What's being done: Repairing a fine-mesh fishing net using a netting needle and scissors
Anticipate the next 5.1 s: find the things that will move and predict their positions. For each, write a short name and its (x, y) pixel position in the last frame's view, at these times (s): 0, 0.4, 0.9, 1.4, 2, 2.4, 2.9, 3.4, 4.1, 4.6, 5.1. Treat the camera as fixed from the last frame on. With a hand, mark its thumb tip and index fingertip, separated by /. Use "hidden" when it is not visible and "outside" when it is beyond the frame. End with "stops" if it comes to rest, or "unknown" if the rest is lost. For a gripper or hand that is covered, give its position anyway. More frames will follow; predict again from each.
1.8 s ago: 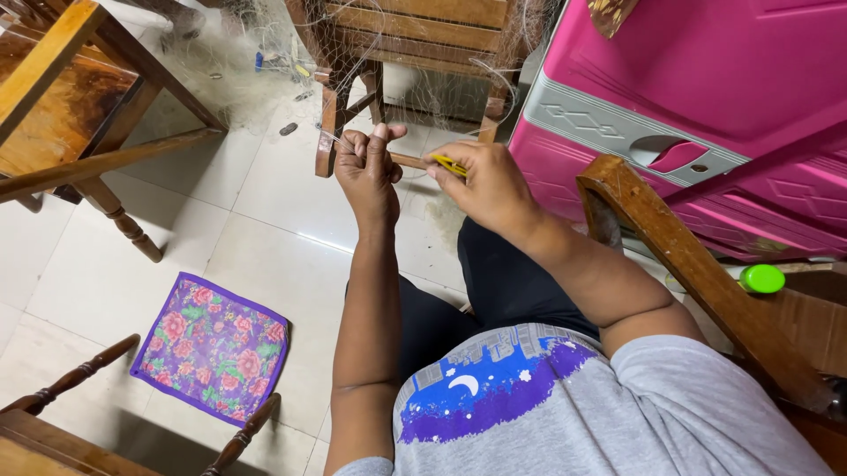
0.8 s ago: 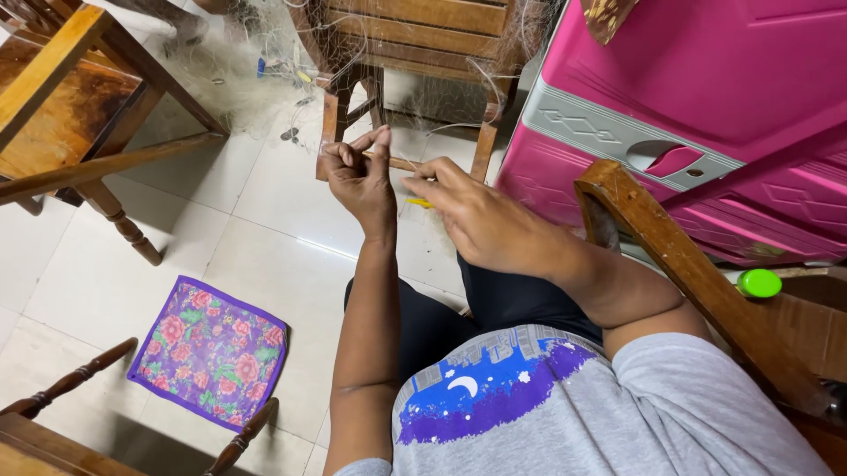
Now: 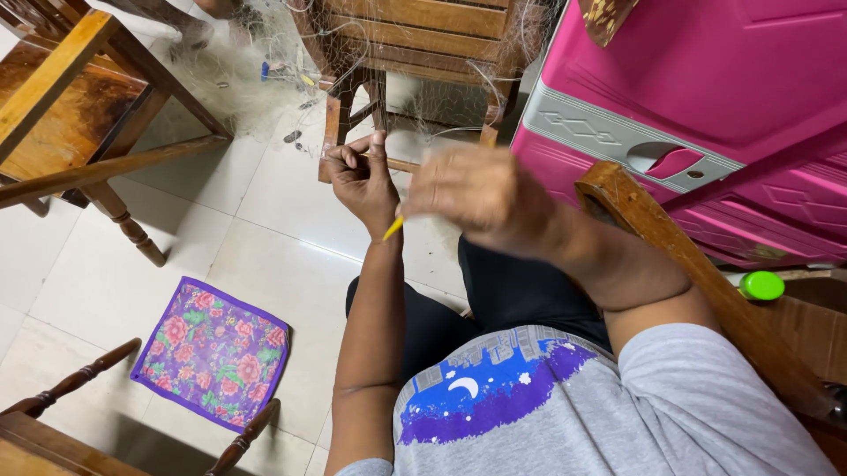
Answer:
yellow netting needle: (400, 222) (443, 62) (433, 84) (403, 124) (453, 130) (450, 162) (461, 149) (401, 239) (369, 234) (362, 237) (313, 238)
fine-mesh fishing net: (379, 66) (375, 63) (376, 64) (377, 66) (376, 67) (379, 66) (378, 63) (376, 64) (387, 66) (395, 65) (386, 68)
left hand: (375, 137)/(360, 162) (360, 138)/(359, 162) (361, 138)/(359, 163) (368, 135)/(362, 164) (366, 136)/(359, 158) (394, 130)/(364, 150) (371, 144)/(355, 161) (378, 165)/(346, 151) (407, 274)/(386, 177) (328, 217)/(365, 230) (272, 198)/(299, 233)
right hand: (420, 212)/(404, 210) (409, 83)/(403, 97) (403, 97)/(400, 110) (373, 142)/(369, 132) (456, 136)/(448, 126) (426, 169)/(422, 161) (446, 150)/(437, 130) (401, 238)/(386, 230) (371, 242)/(373, 223) (372, 245)/(384, 239) (592, 288)/(594, 280)

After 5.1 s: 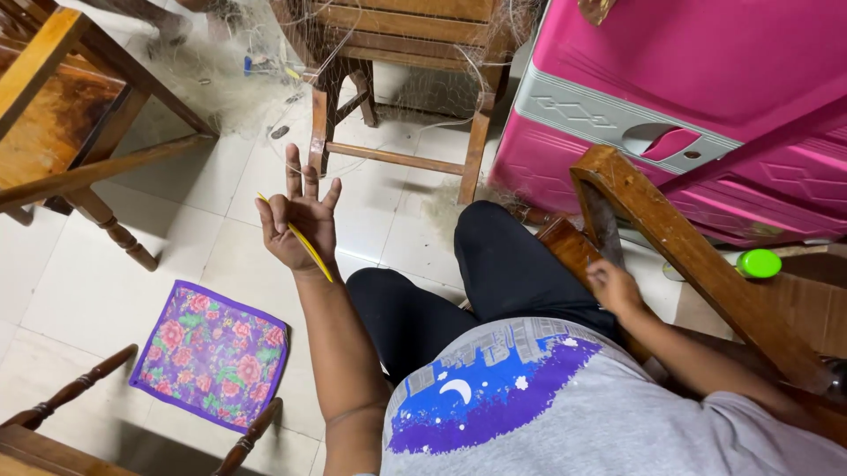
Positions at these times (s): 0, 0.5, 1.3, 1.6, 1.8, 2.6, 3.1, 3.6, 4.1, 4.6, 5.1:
yellow netting needle: (302, 238) (304, 239) (306, 243) (309, 253) (315, 246) (316, 250) (322, 237) (344, 236) stops
black-handled scissors: hidden (600, 287) (625, 304) (634, 292) (585, 250) (430, 165) (439, 163) (437, 161) (432, 147) (422, 140) (421, 138)
fine-mesh fishing net: (368, 59) (368, 54) (358, 59) (340, 55) (335, 55) (314, 50) (320, 44) (339, 48) stops
left hand: (257, 199)/(287, 233) (259, 201)/(285, 234) (262, 205)/(291, 241) (267, 215)/(304, 248) (276, 213)/(319, 234) (276, 219)/(310, 234) (282, 197)/(325, 223) (297, 199)/(332, 229) stops
right hand: (587, 274)/(588, 267) (593, 305)/(602, 277) (627, 323)/(636, 315) (630, 306)/(634, 294) (580, 275)/(585, 253) (477, 178)/(468, 188) (483, 179)/(463, 194) (480, 183)/(460, 195) (467, 174)/(461, 182) (451, 165)/(450, 180) (447, 164)/(449, 177)

